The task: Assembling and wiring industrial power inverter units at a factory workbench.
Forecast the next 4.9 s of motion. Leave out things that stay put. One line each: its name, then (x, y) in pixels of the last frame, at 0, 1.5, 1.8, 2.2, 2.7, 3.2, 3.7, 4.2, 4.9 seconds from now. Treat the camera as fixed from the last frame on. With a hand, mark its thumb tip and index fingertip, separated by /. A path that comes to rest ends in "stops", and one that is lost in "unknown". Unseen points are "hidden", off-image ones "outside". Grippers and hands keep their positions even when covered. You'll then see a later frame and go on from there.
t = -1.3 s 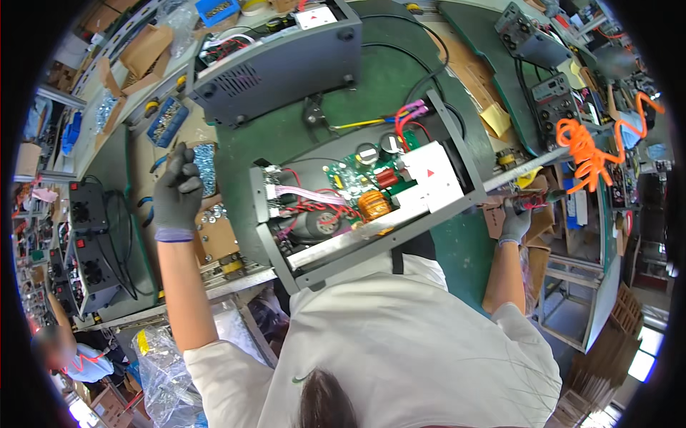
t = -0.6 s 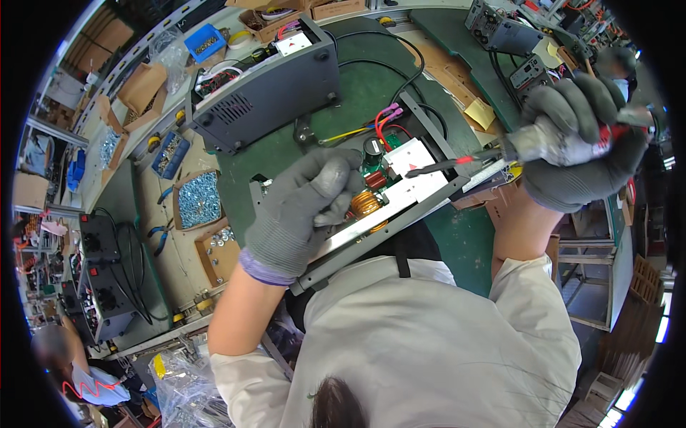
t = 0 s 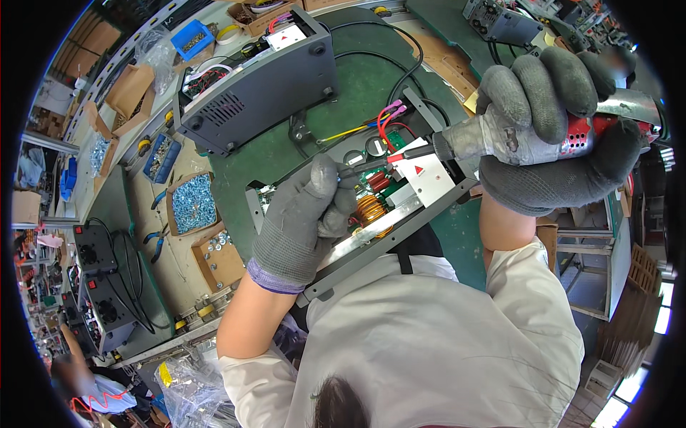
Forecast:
red and grey pneumatic screwdriver: (525, 139) (523, 174) (508, 186) (468, 205) (443, 218) (486, 199) (507, 142) (544, 130) (520, 131)
left hand: (323, 155)/(347, 184) (373, 222)/(356, 226) (372, 221)/(358, 224) (376, 223)/(355, 231) (381, 216)/(354, 233) (381, 221)/(349, 232) (347, 152)/(363, 146) (333, 135)/(354, 145) (323, 132)/(349, 144)
right hand: (638, 153)/(611, 82) (626, 203)/(567, 84) (616, 213)/(534, 85) (536, 263)/(494, 158) (471, 249)/(470, 181) (480, 207)/(451, 131) (447, 148)/(390, 68) unknown

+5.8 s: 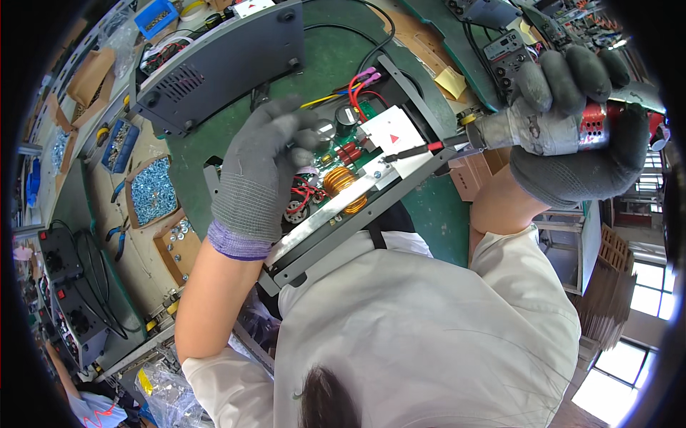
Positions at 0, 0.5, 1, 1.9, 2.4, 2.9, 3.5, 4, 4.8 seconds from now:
red and grey pneumatic screwdriver: (557, 128) (532, 144) (510, 179) (535, 117) (540, 25) (500, 19) outside outside outside
left hand: (288, 109)/(301, 101) (280, 114)/(293, 99) (291, 117)/(296, 92) (301, 95)/(322, 115) (282, 94)/(305, 103) (258, 96)/(301, 111) (165, 69)/(262, 70) (208, 45)/(196, 59) (209, 49)/(196, 64)
right hand: (636, 148)/(616, 72) (611, 145)/(581, 59) (558, 192)/(547, 131) (550, 135)/outside unknown

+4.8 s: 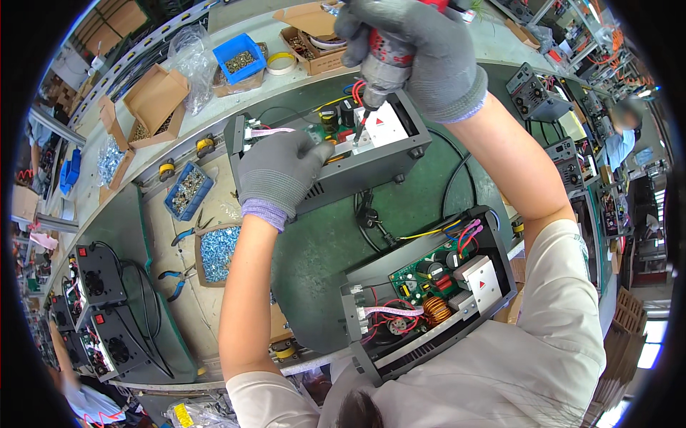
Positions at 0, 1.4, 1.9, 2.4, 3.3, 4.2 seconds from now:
red and grey pneumatic screwdriver: (390, 53) (351, 24) (382, 42) (405, 80) (436, 68) (411, 60)
left hand: (328, 150)/(307, 157) (262, 125)/(262, 103) (246, 169)/(262, 160) (249, 185)/(273, 175) (247, 163)/(253, 148) (300, 175)/(277, 154)
right hand: outside (295, 21)/(304, 22) outside outside outside (389, 6)/(384, 15)

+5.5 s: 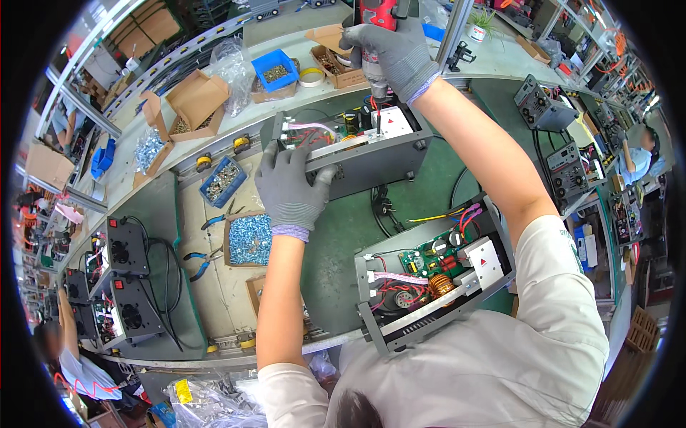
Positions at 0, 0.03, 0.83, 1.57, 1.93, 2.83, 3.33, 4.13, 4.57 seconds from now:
red and grey pneumatic screwdriver: (376, 43) (379, 40) (428, 179) (491, 257) (481, 273) (474, 287) (470, 283) (398, 107) (387, 118)
open grey inverter unit: (348, 144) (348, 144) (348, 144) (348, 144) (348, 144) (348, 144) (348, 144) (348, 144) (346, 164)
left hand: (331, 169)/(305, 150) (331, 170)/(306, 150) (393, 213)/(353, 159) (344, 308)/(296, 271) (346, 323)/(309, 267) (333, 316)/(311, 274) (343, 303)/(320, 279) (315, 184)/(256, 157) (318, 199)/(294, 181)
right hand: (347, 38)/(351, 45) (349, 32)/(353, 39) (544, 190)/(509, 146) (512, 263)/(491, 238) (504, 292)/(485, 244) (495, 290)/(475, 254) (490, 286)/(470, 258) (417, 122)/(399, 87) (410, 145)/(390, 108)

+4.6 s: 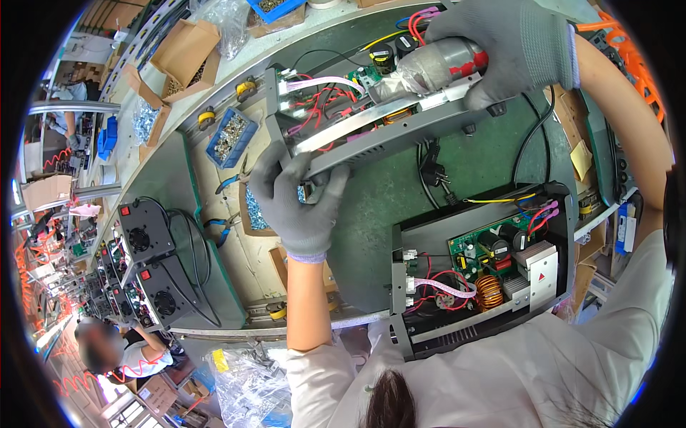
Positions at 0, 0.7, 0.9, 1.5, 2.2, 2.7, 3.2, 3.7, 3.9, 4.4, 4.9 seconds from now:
red and grey pneumatic screwdriver: (442, 65) (395, 78) (409, 69) (401, 71) (401, 76) (405, 72) (479, 6) (619, 251) (594, 297) (542, 284) (576, 264)
open grey inverter unit: (482, 273) (482, 273) (482, 273) (482, 273) (482, 273) (482, 273) (482, 273) (482, 273) (482, 273) (542, 238) (599, 194)
open grey inverter unit: (381, 102) (366, 128) (379, 124) (375, 122) (371, 129) (374, 123) (373, 101) (362, 90) (362, 90) (444, 70) (536, 66)
green work pallet: (439, 187) (439, 187) (439, 187) (439, 187) (439, 187) (439, 187) (439, 187) (421, 169) (400, 152) (463, 137) (527, 117)
left hand: (343, 171)/(306, 154) (344, 173)/(304, 164) (341, 177)/(298, 166) (340, 180)/(294, 169) (338, 173)/(295, 171) (341, 172)/(294, 167) (341, 168)/(300, 159) (341, 235)/(307, 212) (354, 240)/(317, 212) (424, 214)/(409, 180) (530, 167)/(532, 144)
right hand: (477, 111)/(446, 50) (463, 95)/(423, 54) (456, 86)/(416, 41) (448, 86)/(405, 33) (449, 104)/(409, 44) (440, 101)/(395, 44) (516, 43)/outside (619, 282)/(626, 254) (594, 318)/(600, 299) (543, 298)/(549, 287) (575, 273)/(584, 268)

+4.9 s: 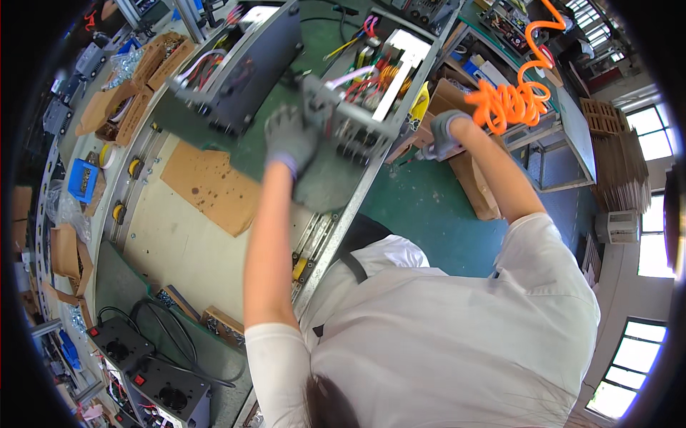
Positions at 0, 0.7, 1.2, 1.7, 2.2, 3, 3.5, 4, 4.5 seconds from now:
red and grey pneumatic screwdriver: (434, 151) (419, 137) (430, 130) (430, 130) (430, 130) hidden hidden hidden hidden
open grey inverter unit: (370, 86) (402, 52) (402, 52) (386, 54) (379, 38) stops
open grey inverter unit: (238, 66) (292, 19) (292, 19) (283, 28) (293, 14) stops
green work pallet: (295, 96) (336, 65) (334, 56) (328, 59) (338, 45) stops
green work pallet: (166, 348) (166, 348) (166, 348) (166, 348) (166, 348) (166, 348) (172, 345) (172, 321) (208, 263)
open grey inverter unit: (166, 396) (166, 396) (166, 396) (166, 396) (166, 396) (166, 396) (169, 397) (175, 382) (202, 299)
open grey inverter unit: (118, 348) (118, 348) (118, 348) (118, 348) (118, 348) (118, 348) (122, 361) (119, 338) (131, 253)
left hand: (305, 132)/(296, 115) (284, 229)/(283, 212) (287, 252)/(285, 234) (285, 252)/(283, 236) (279, 249)/(274, 234) (225, 291)/(218, 282) (240, 382)/(221, 388) (251, 364)/(230, 374) (311, 270)/(289, 272)
right hand: (440, 159)/(447, 145) (428, 135)/(428, 129) (354, 154)/(357, 128) (341, 126)/(336, 98) (319, 120)/(313, 101) (255, 220)/(240, 199) (255, 222)/(239, 211) (246, 225)/(235, 217) (252, 157)/(243, 154)

